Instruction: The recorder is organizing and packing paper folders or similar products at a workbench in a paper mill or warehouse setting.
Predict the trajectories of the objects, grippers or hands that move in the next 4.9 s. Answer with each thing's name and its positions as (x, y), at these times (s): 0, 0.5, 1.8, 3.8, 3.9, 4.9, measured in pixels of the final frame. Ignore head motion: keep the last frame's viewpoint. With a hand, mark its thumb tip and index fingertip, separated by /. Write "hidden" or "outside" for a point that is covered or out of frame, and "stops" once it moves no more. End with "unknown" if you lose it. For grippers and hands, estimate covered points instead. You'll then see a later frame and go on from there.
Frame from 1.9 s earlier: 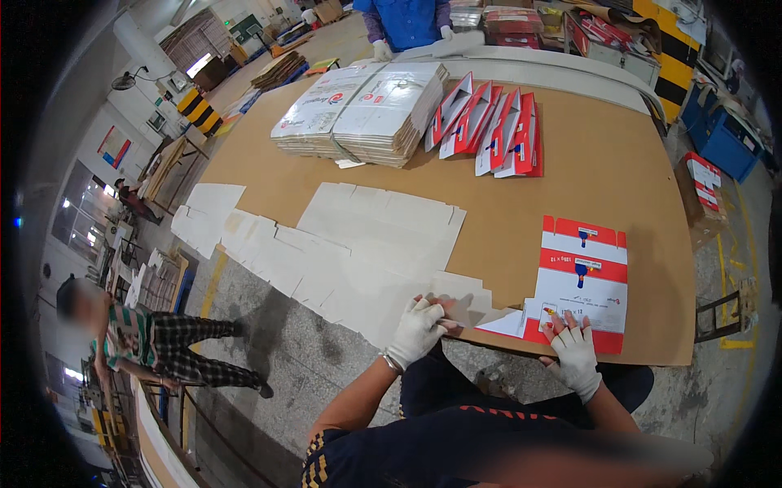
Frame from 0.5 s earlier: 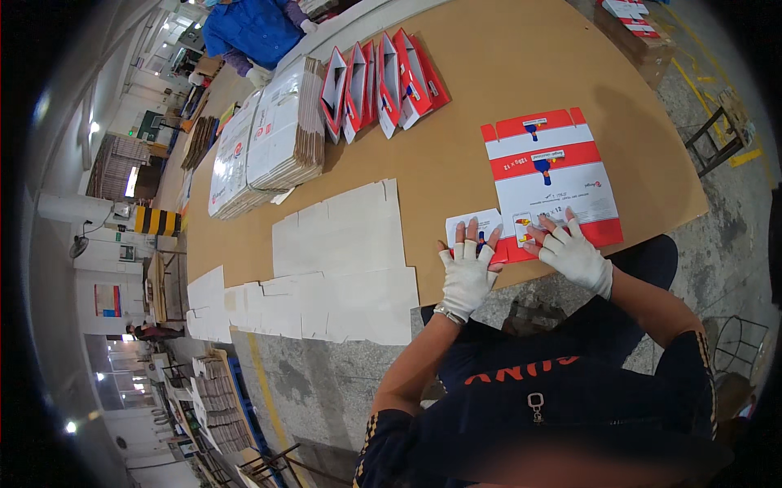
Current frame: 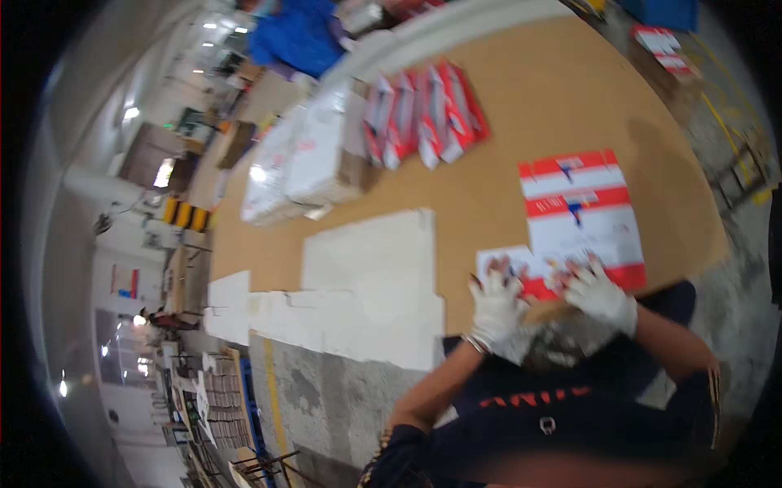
red and white carton blank: (577, 232) (592, 237) (473, 102) stops
red and white carton blank: (373, 278) (373, 278) (364, 276) (536, 271) (542, 274) (597, 249)
left hand: (527, 303)/(522, 268) (552, 265)/(532, 232) (391, 363)/(381, 357) (485, 332)/(479, 296) (486, 328)/(482, 295) (576, 292)/(574, 268)
right hand: (576, 302)/(562, 289) (582, 346)/(587, 324) (385, 340)/(375, 331) (626, 281)/(623, 282) (629, 283)/(627, 285) (653, 273)/(676, 237)

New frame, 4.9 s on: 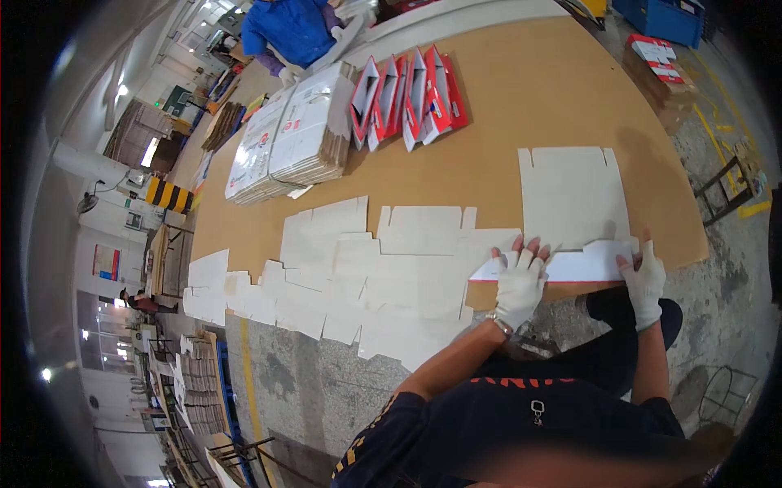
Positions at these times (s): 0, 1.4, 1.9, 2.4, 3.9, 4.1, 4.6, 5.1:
red and white carton blank: (565, 232) (588, 222) (595, 219) (602, 226) (603, 212) (605, 213) stops
left hand: (544, 276)/(542, 252) (499, 303)/(514, 286) (538, 279)/(525, 240) (495, 305)/(501, 265) (461, 269)/(417, 238) (453, 265)/(414, 250) (490, 257)/(477, 239) (529, 282)/(540, 243)
right hand: (624, 262)/(648, 227) (642, 258)/(635, 232) (600, 290)/(591, 258) (573, 299)/(567, 270) (570, 298)/(569, 266) (567, 298)/(569, 263) (574, 292)/(571, 265) (588, 275)/(573, 253)

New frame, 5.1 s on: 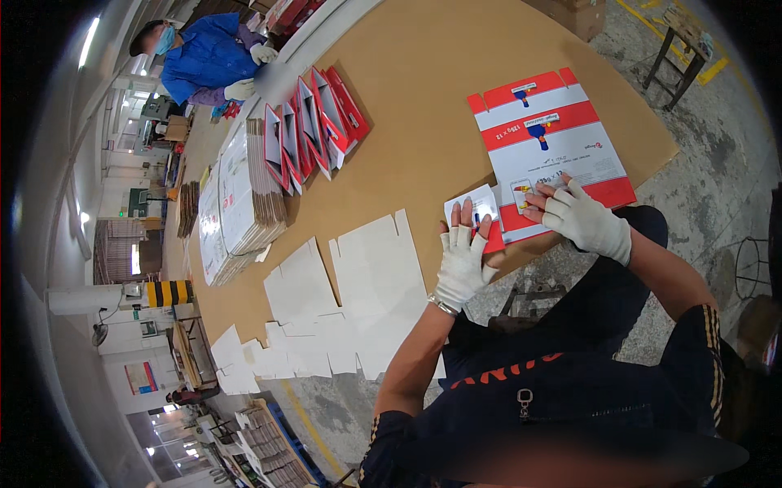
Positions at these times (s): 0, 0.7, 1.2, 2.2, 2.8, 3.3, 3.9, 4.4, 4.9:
red and white carton blank: (547, 159) (543, 157) (544, 157) (484, 104) (367, 86) (361, 86) stops
red and white carton blank: (376, 287) (376, 287) (376, 287) (388, 289) (377, 279) (311, 283) (458, 246) (479, 215) (487, 194)
left hand: (496, 254)/(488, 213) (503, 244)/(494, 206) (508, 242)/(495, 206) (436, 369)/(411, 329) (417, 365)/(408, 342) (383, 341)/(331, 361) (426, 311)/(420, 295) (467, 283)/(456, 273) (507, 255)/(481, 223)
right hand: (554, 225)/(528, 209) (549, 231)/(532, 218) (560, 241)/(538, 225) (556, 106)/(553, 101) (370, 147)/(364, 128) (363, 276)/(343, 278) (554, 254)/(544, 250) (581, 235)/(576, 200) (587, 221)/(607, 190)

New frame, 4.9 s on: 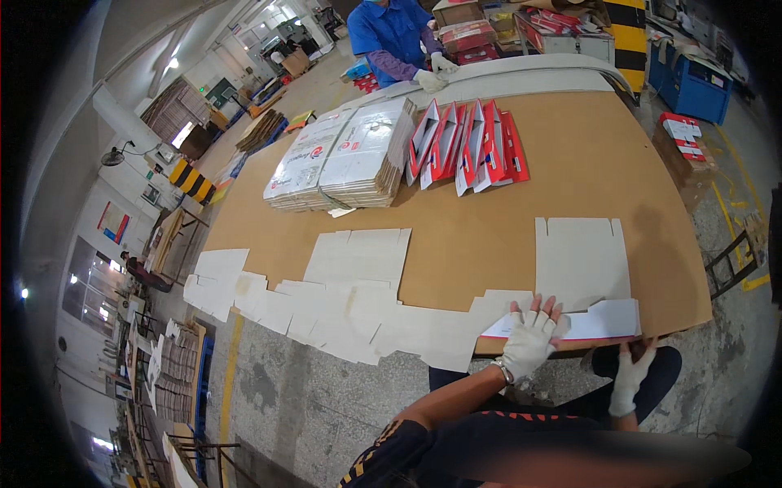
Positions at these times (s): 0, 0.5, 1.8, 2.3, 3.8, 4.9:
red and white carton blank: (574, 287) (625, 287) (562, 286) (566, 282) (571, 277) (529, 154)
red and white carton blank: (352, 268) (352, 268) (352, 268) (352, 268) (352, 268) (346, 290)
left hand: (558, 341)/(557, 306) (571, 362)/(577, 323) (456, 367)/(463, 327) (458, 310)/(446, 299) (517, 335)/(511, 299) (383, 375)/(359, 346)
right hand: (623, 346)/(648, 330) (607, 334)/(612, 318) (547, 357)/(543, 325) (548, 356)/(544, 325) (561, 352)/(543, 331) (539, 165)/(538, 164)

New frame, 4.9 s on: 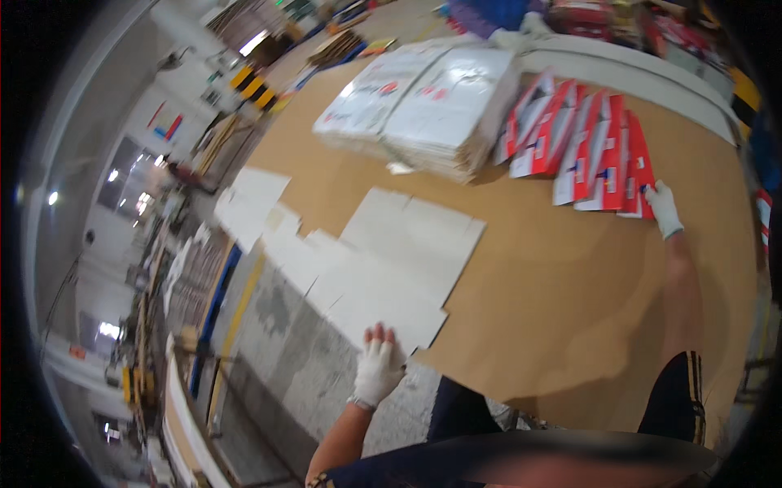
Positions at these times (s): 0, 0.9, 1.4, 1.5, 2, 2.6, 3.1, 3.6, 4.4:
red and white carton blank: (639, 171) (630, 158) stops
red and white carton blank: (393, 262) (396, 292) (562, 362) (590, 378) (623, 376) (638, 377) (653, 377) (629, 355) (629, 359)
left hand: (404, 366)/(390, 330) (394, 367)/(392, 356) (457, 370)/(466, 354) (480, 373)/(495, 359) (543, 371)/(546, 358) (591, 404)/(611, 377) (592, 437)/(624, 405) (487, 386)/(510, 376) (540, 404)/(554, 351)
right hand: (646, 189)/(645, 188) (425, 359)/(395, 333) (586, 424)/(578, 425) (600, 441)/(597, 438) (630, 444)/(640, 432) (636, 443)/(653, 438) (624, 426)/(643, 411) (637, 412)/(644, 387) (568, 421)/(584, 386)

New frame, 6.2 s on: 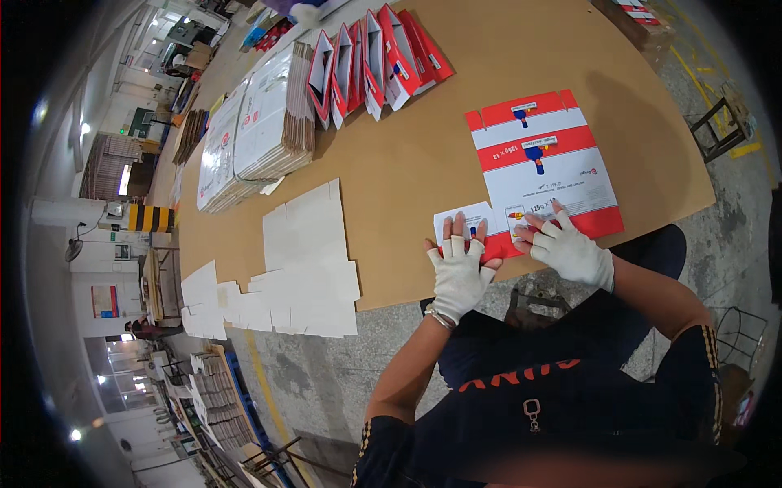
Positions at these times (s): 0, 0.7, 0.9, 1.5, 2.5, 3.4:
red and white carton blank: (541, 177) (539, 165) (540, 117) (434, 43) stops
red and white carton blank: (307, 254) (307, 254) (307, 254) (291, 266) (427, 212) (417, 214)
left hand: (493, 262)/(480, 223) (527, 278)/(503, 236) (430, 281)/(393, 252) (324, 326)/(313, 309) (451, 296)/(424, 275) (441, 274)/(411, 259)
right hand: (544, 256)/(520, 243) (607, 241)/(608, 227) (624, 160)/(627, 158) (481, 84)/(477, 58) (494, 237)/(486, 232) (472, 232)/(460, 230)

